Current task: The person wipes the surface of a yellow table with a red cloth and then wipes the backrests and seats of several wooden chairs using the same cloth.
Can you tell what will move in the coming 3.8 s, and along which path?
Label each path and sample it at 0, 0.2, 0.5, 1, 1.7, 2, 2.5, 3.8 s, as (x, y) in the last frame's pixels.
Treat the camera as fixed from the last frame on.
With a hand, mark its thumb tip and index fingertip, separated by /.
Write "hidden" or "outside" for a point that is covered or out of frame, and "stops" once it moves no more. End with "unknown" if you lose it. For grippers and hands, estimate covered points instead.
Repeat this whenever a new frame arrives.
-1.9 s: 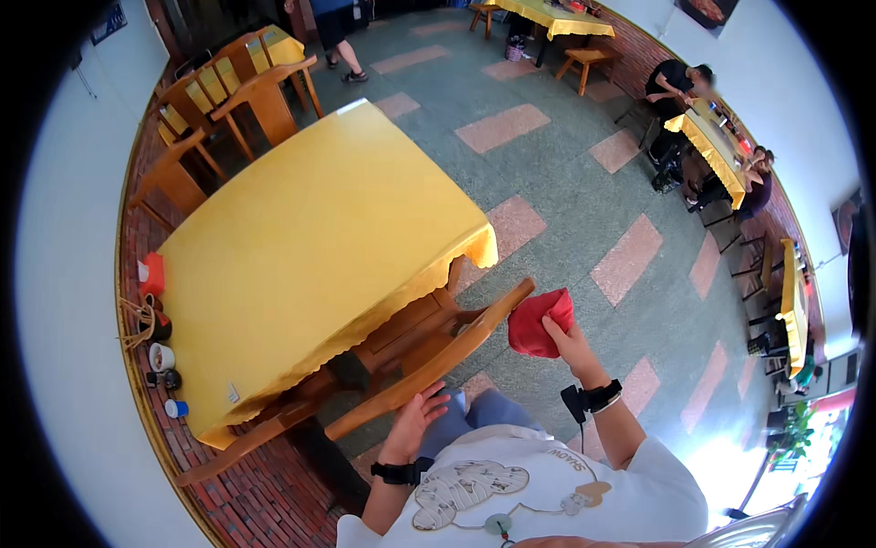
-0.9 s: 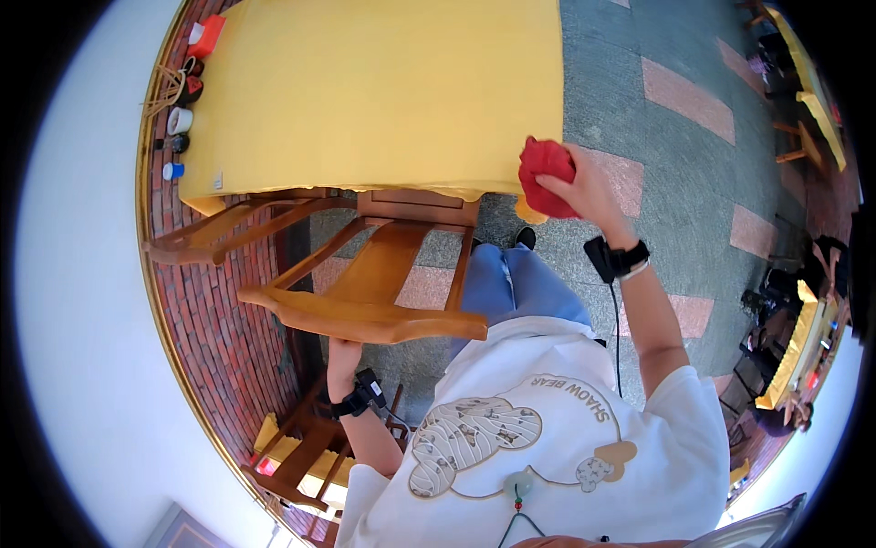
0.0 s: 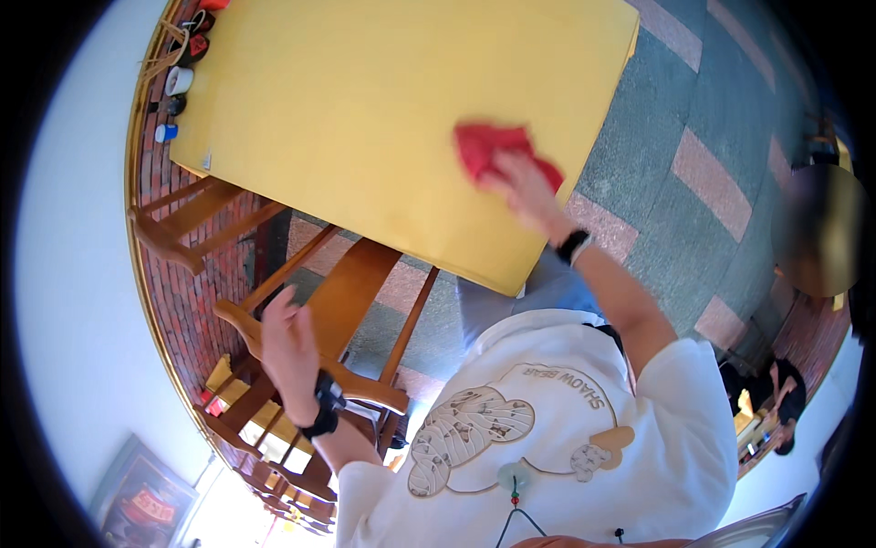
red cloth: (501, 153) (485, 231) (546, 49) (449, 217) (323, 339) (360, 288) (358, 273) (461, 254)
left hand: (300, 312)/(288, 297) (394, 271)/(383, 248) (430, 303)/(418, 284) (463, 229)/(441, 227) (327, 374)/(301, 373) (325, 368)/(291, 367) (328, 373)/(294, 367) (338, 388)/(310, 379)
right hand: (506, 194)/(488, 184) (517, 239)/(504, 239) (570, 86)/(553, 63) (487, 253)/(466, 239) (349, 349)/(331, 335) (368, 303)/(358, 286) (371, 284)/(363, 271) (457, 250)/(451, 242)

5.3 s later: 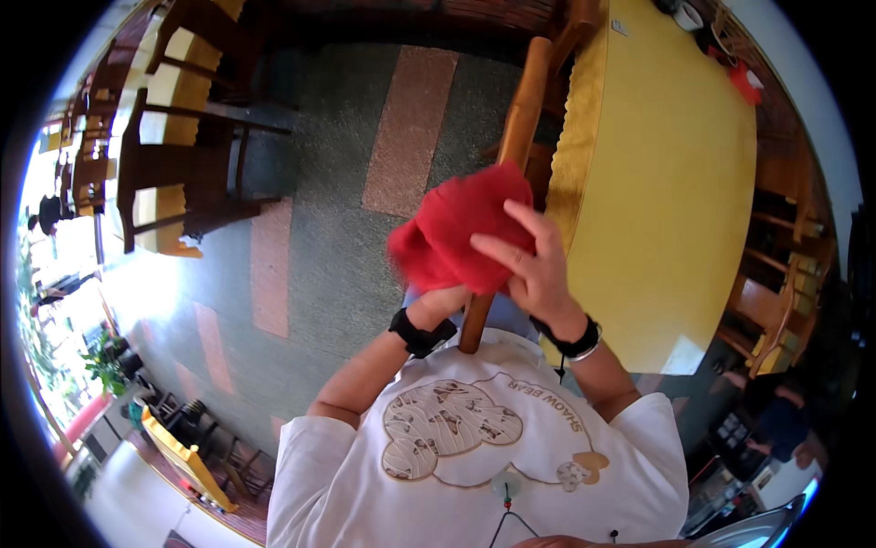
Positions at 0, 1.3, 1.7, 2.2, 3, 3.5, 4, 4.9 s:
red cloth: (461, 230) (489, 149) (472, 273) (519, 67) (557, 101) (494, 304) (464, 271) (472, 310)
wooden chair: (517, 158) (488, 205) (495, 195) (495, 194) (496, 221) (499, 179) (518, 166) (525, 214)
left hand: (487, 261)/(491, 225) (506, 323)/(491, 279) (507, 326)/(510, 287) (508, 314)/(490, 284) (523, 305)/(511, 265) (488, 290)/(505, 287) (442, 257)/(462, 238) (493, 157)/(528, 164)
right hand: (508, 256)/(483, 237) (531, 152)/(492, 140) (500, 304)/(474, 287) (516, 55)/(511, 43) (574, 105)/(590, 85) (490, 335)/(509, 319) (464, 301)/(480, 284) (456, 298)/(511, 302)

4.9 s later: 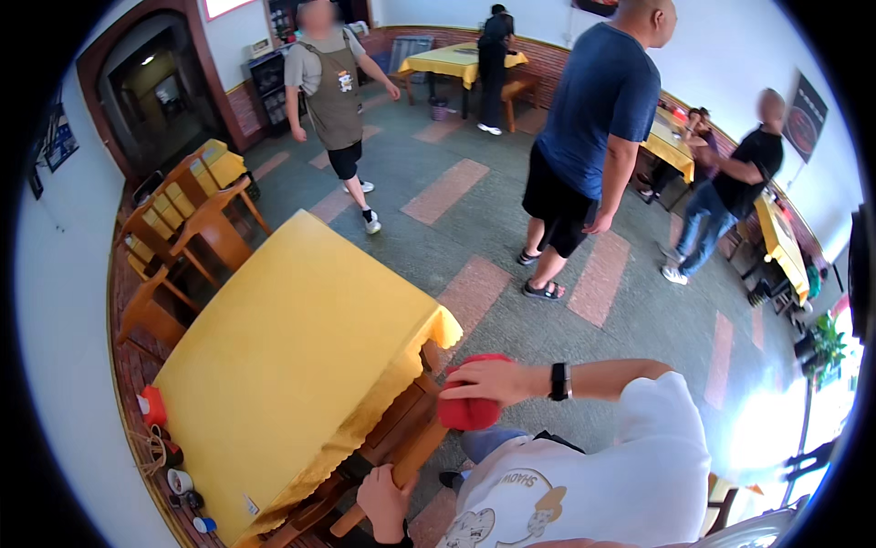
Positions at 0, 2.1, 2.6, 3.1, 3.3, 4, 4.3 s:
red cloth: (472, 395) (485, 383) (469, 384) (444, 469) (399, 505) (384, 477) (372, 511)
wooden chair: (408, 436) (399, 457) (399, 448) (423, 438) (419, 436) (417, 450) (413, 453)
left hand: (413, 480)/(391, 467) (372, 515)/(352, 510) (375, 508)/(350, 490) (392, 503)/(378, 472) (381, 501)/(375, 473) (368, 502)/(362, 478) (374, 507)/(366, 480)
right hand: (480, 403)/(443, 393) (494, 375)/(478, 365) (465, 397)/(476, 369) (429, 476)/(455, 455) (380, 512)/(409, 493) (383, 482)/(391, 475) (370, 508)/(375, 494)

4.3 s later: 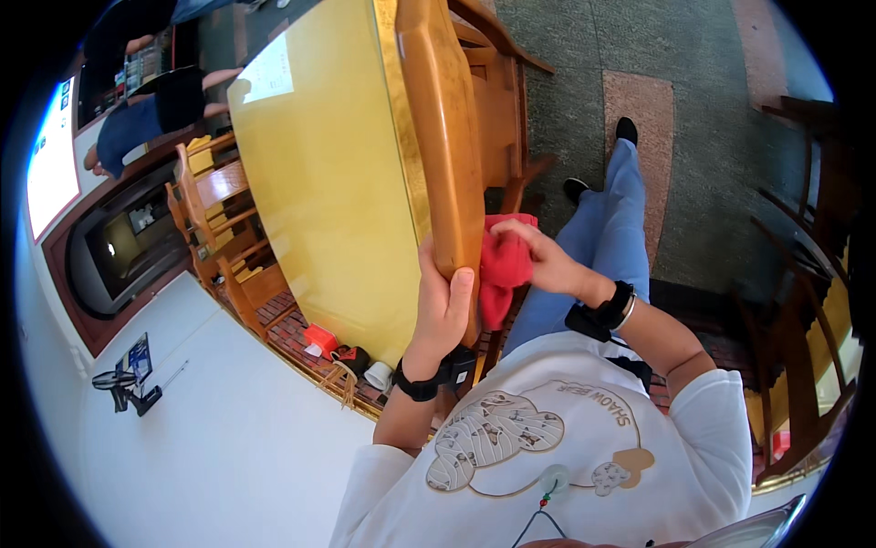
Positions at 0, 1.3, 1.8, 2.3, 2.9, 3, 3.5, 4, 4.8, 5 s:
red cloth: (505, 260) (500, 169) (508, 156) (523, 107) (501, 93) (522, 120) (526, 54) (519, 2) (520, 4) (533, 1)
wooden chair: (465, 137) (467, 112) (459, 97) (459, 111) (446, 97) (455, 97) (443, 80) (458, 75) (438, 118) (439, 128)
left hand: (466, 268)/(442, 229) (447, 228)/(393, 177) (442, 183)/(376, 134) (434, 212)/(367, 155) (470, 192)/(393, 138) (473, 195)/(396, 139) (472, 196)/(406, 143) (470, 177)/(416, 116) (490, 26)/outside (484, 6)/outside
right hand: (501, 257)/(492, 232) (481, 178)/(477, 156) (490, 176)/(488, 145) (505, 112)/(506, 104) (496, 107)/(476, 95) (508, 123)/(493, 107) (511, 69)/(509, 61) (499, 27)/(490, 19) (519, 27)/(507, 16) (526, 35)/(511, 27)

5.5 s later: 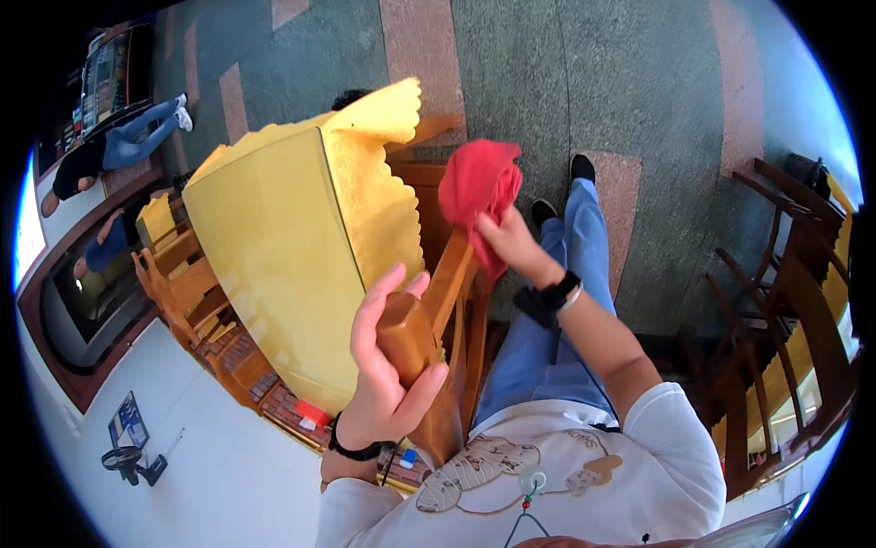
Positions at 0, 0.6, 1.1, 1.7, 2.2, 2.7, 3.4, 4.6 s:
red cloth: (480, 189) (420, 241) (493, 159) (505, 248) (508, 296) (379, 327) (434, 441) (438, 448)
wooden chair: (445, 342) (423, 322) (424, 268) (467, 359) (487, 318) (448, 331) (462, 327) (459, 295)
left hand: (441, 362)/(384, 279) (448, 380)/(387, 308) (452, 390)/(386, 313) (458, 330)/(416, 258) (464, 389)/(411, 334) (463, 442)/(434, 443) (463, 437)/(440, 439) (464, 468)/(426, 470)
right hand: (474, 213)/(467, 191) (437, 260)/(431, 247) (493, 173)/(497, 170) (506, 259)/(466, 250) (515, 351)/(505, 288) (432, 343)/(392, 309) (472, 428)/(420, 444) (473, 448)/(424, 461)

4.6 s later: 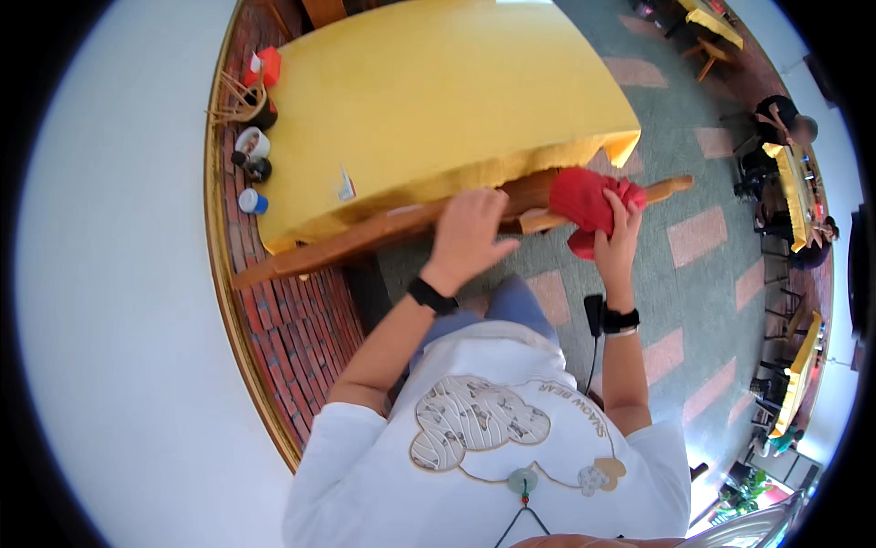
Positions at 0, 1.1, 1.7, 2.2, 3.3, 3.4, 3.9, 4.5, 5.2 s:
red cloth: (591, 204) (577, 201) (449, 212) (347, 234) (322, 230) (305, 248) (307, 243) (367, 229) (425, 233)
left hand: (515, 243)/(505, 199) (526, 234)/(527, 207) (351, 232)/(336, 221) (280, 259)/(288, 244) (164, 361)/(181, 282) (164, 501)/(185, 468) (230, 251)/(237, 233) (282, 244)/(292, 244) (272, 243)/(282, 243)
right hand: (607, 230)/(611, 194) (584, 229)/(592, 193) (478, 236)/(462, 202) (365, 238)/(338, 225) (334, 250)/(316, 234) (338, 250)/(318, 233) (316, 267)/(294, 264) (384, 249)/(362, 242) (464, 253)/(443, 246)

